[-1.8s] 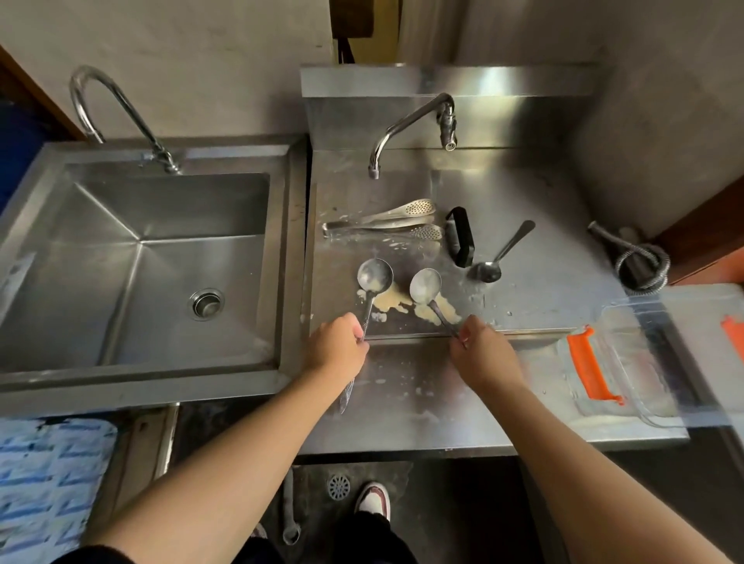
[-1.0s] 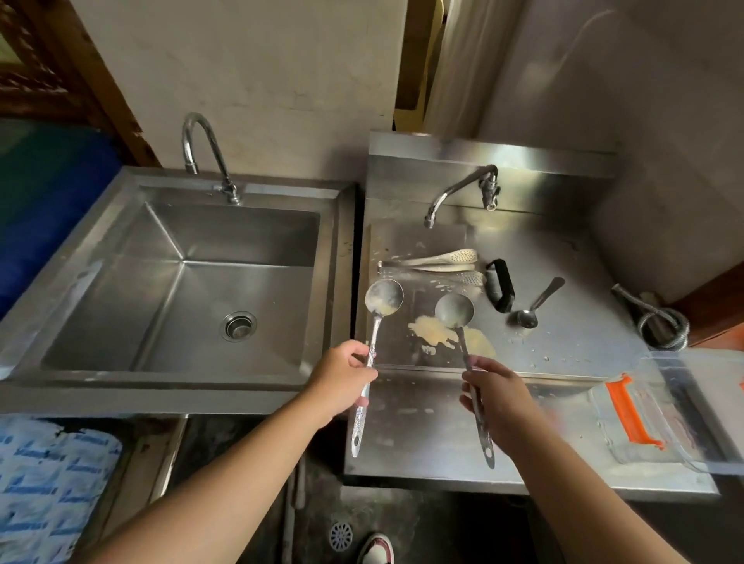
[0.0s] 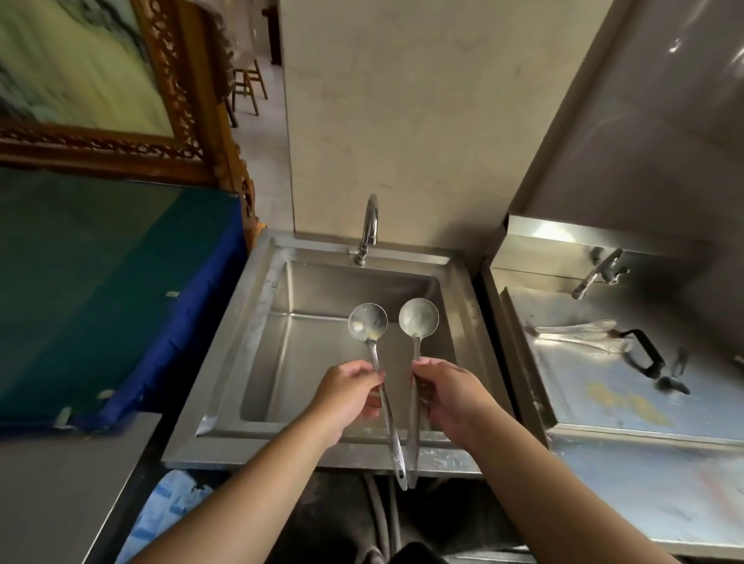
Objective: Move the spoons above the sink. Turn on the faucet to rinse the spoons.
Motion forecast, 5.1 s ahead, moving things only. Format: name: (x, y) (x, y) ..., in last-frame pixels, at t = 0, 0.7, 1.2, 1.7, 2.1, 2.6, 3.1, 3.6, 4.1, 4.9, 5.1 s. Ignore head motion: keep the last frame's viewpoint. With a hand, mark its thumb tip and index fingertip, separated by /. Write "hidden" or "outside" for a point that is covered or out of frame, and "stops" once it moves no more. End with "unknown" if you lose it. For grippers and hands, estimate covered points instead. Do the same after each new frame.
long-handled steel ladle spoon: (382, 390) (368, 305) (378, 306) (373, 298) (380, 291) (382, 291) (381, 291) (381, 290) (382, 295) stops
long-handled steel ladle spoon: (415, 384) (366, 306) (380, 308) (383, 312) (389, 302) stops
left hand: (383, 373)/(384, 379) (365, 297)/(367, 300) (374, 296)/(379, 299) (362, 296)/(370, 294) (350, 258)/(348, 247) (351, 259)/(347, 255) (350, 255)/(347, 255) (352, 254)/(350, 254) (361, 267)/(367, 259) (374, 267)/(368, 269) (363, 268)/(368, 264)
right hand: (410, 368)/(404, 366) (367, 298)/(373, 302) (378, 295)/(380, 298) (376, 296)/(372, 303) (381, 285)/(383, 291) (382, 286)/(385, 289) stops

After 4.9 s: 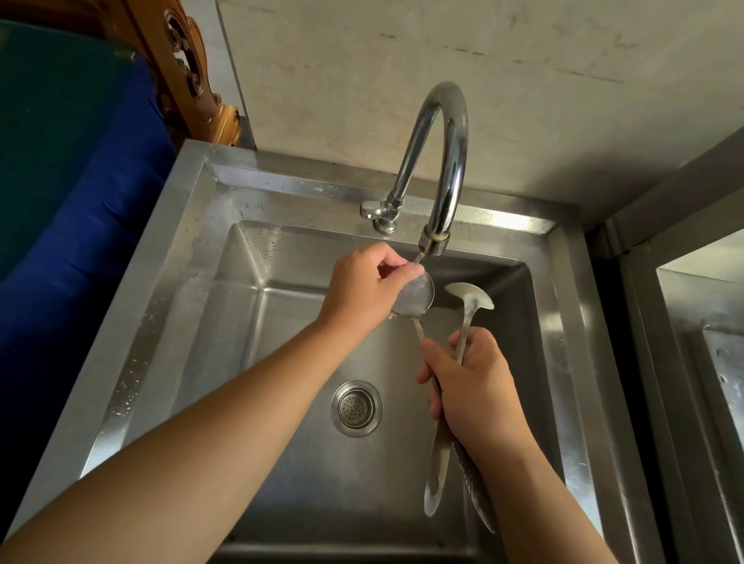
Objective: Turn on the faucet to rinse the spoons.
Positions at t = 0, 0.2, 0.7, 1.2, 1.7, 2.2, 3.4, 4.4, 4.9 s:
long-handled steel ladle spoon: (434, 370) (435, 370) (424, 377) (431, 372) (421, 374) (415, 370) (424, 353) (417, 355) (409, 358)
long-handled steel ladle spoon: (453, 384) (455, 381) (441, 383) (446, 375) (439, 378) (433, 370) (439, 376) stops
left hand: (418, 270)/(403, 274) (393, 271)/(404, 261) (421, 308)/(398, 268) (398, 263)/(408, 258) (409, 310)/(399, 257) (414, 300)/(399, 260) (378, 264)/(391, 245) (439, 298)/(410, 258) (394, 251)/(403, 263)
right hand: (431, 337)/(442, 342) (433, 335)/(447, 342) (420, 338)/(435, 344) (431, 329)/(446, 335) (418, 332)/(436, 341) (413, 335)/(427, 344) (423, 323)/(418, 349) (412, 338)/(440, 356) (403, 352)/(436, 365)

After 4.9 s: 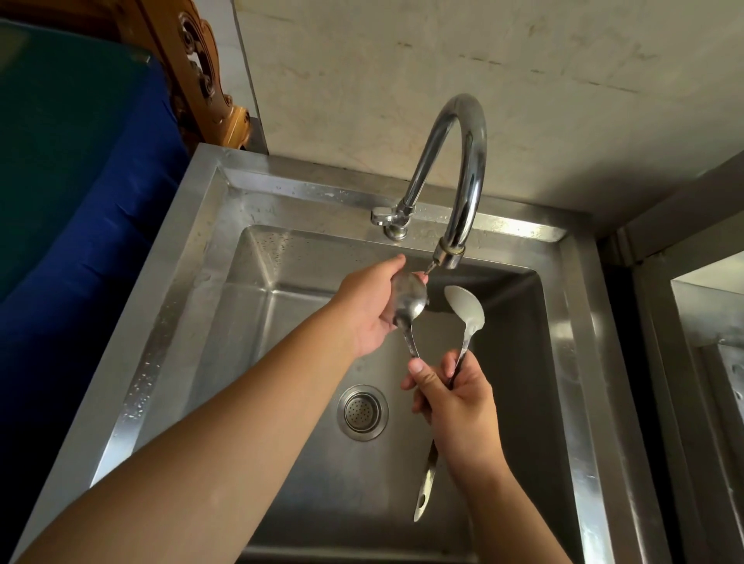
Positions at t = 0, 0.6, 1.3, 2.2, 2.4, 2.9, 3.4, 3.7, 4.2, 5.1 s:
long-handled steel ladle spoon: (420, 367) (430, 356) (416, 360) (430, 362) (419, 370) (408, 363) (427, 392) (429, 400) (425, 400) (431, 422)
long-handled steel ladle spoon: (450, 390) (448, 397) (441, 393) (450, 393) (447, 400) (438, 380) (437, 363) (433, 365) (433, 363) (424, 369)
left hand: (406, 259)/(414, 272) (439, 309)/(439, 274) (404, 242)/(428, 268) (440, 318)/(428, 273) (446, 306)/(415, 279) (375, 256)/(388, 282) (391, 302)/(389, 317) (380, 275)/(380, 275) (436, 320)/(421, 271) (410, 250)/(431, 270)
right hand: (413, 362)/(447, 377) (427, 352)/(448, 374) (410, 354)/(443, 378) (425, 353)/(453, 378) (415, 366)/(449, 386) (426, 323)/(417, 357) (424, 310)/(407, 336) (423, 318)/(417, 342) (417, 321)/(392, 326) (419, 350)/(411, 379)

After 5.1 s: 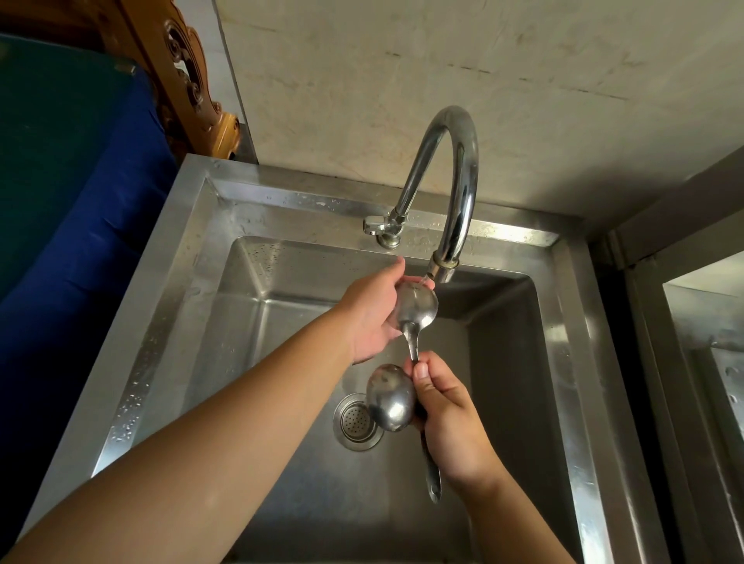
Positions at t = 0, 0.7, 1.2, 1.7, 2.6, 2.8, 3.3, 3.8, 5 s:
long-handled steel ladle spoon: (428, 436) (422, 423) (416, 441) (431, 433) (440, 445) (434, 450) (446, 442) (431, 448) (433, 455)
long-handled steel ladle spoon: (420, 381) (418, 372) (404, 386) (425, 385) (434, 393) (426, 394) (433, 389) (424, 393) (427, 392)
left hand: (403, 260)/(424, 280) (449, 322)/(433, 272) (407, 262)/(428, 299) (389, 250)/(415, 284) (429, 338)/(426, 300) (436, 310)/(426, 306) (397, 315)/(417, 285) (427, 303)/(421, 297) (420, 331)/(422, 305)
right hand: (415, 362)/(407, 392) (413, 349)/(393, 367) (394, 365)/(388, 386) (404, 354)/(411, 371) (415, 366)/(411, 379) (407, 370)/(405, 383) (417, 358)/(412, 369) (407, 367)/(400, 384) (412, 366)/(410, 392)

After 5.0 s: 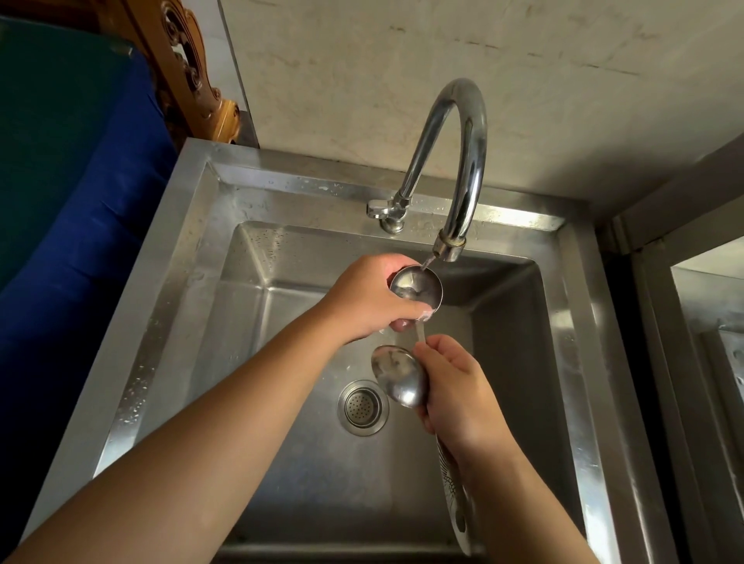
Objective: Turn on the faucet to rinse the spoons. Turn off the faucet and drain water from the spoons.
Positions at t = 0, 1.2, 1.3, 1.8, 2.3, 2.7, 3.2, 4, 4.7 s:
long-handled steel ladle spoon: (438, 436) (446, 415) (443, 416) (442, 431) (450, 453) (422, 455) (304, 406) hidden hidden
long-handled steel ladle spoon: (432, 374) (437, 362) (438, 361) (441, 369) (453, 389) (451, 414) (533, 392) hidden hidden
left hand: (425, 314)/(428, 288) (393, 290)/(417, 268) (389, 299)/(418, 273) (377, 264)/(379, 197) (390, 289)/(385, 229) (423, 435)/(432, 480) (310, 425)/(318, 413) unknown
right hand: (417, 348)/(415, 374) (422, 330)/(420, 348) (423, 328)/(414, 348) (429, 337)/(418, 357) (446, 348)/(431, 372) (444, 376)/(435, 385) (531, 392)/(513, 411) unknown

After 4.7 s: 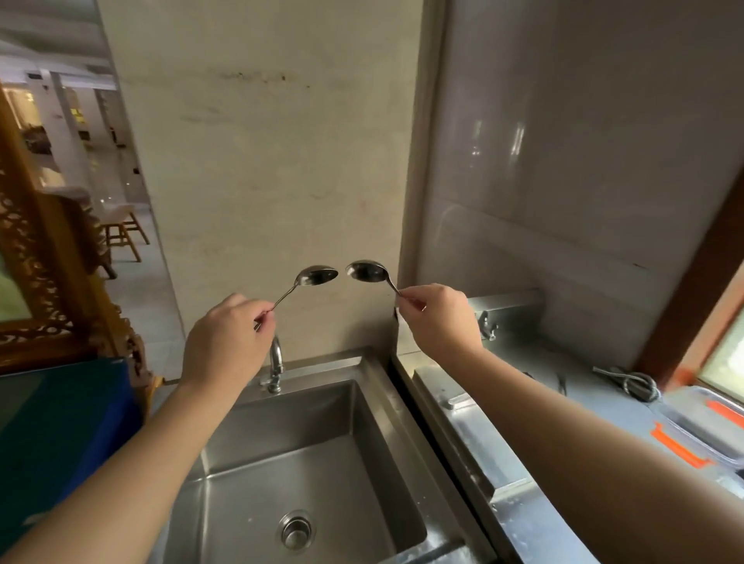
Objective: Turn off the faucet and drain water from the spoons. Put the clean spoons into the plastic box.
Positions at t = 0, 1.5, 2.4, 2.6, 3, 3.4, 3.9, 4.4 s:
long-handled steel ladle spoon: (267, 312) (684, 417) (694, 429) stops
long-handled steel ladle spoon: (407, 300) outside outside outside outside (733, 422) (731, 442) (739, 448)
left hand: (262, 315)/(269, 309) (688, 414)/(685, 414) (718, 406)/(716, 412) outside outside (697, 438)/(700, 439) (696, 439)/(702, 445) (713, 444)/(712, 448)
right hand: (405, 296)/(395, 293) outside outside outside outside (738, 408)/(729, 402) (728, 448)/(700, 433) (727, 444)/(707, 435)

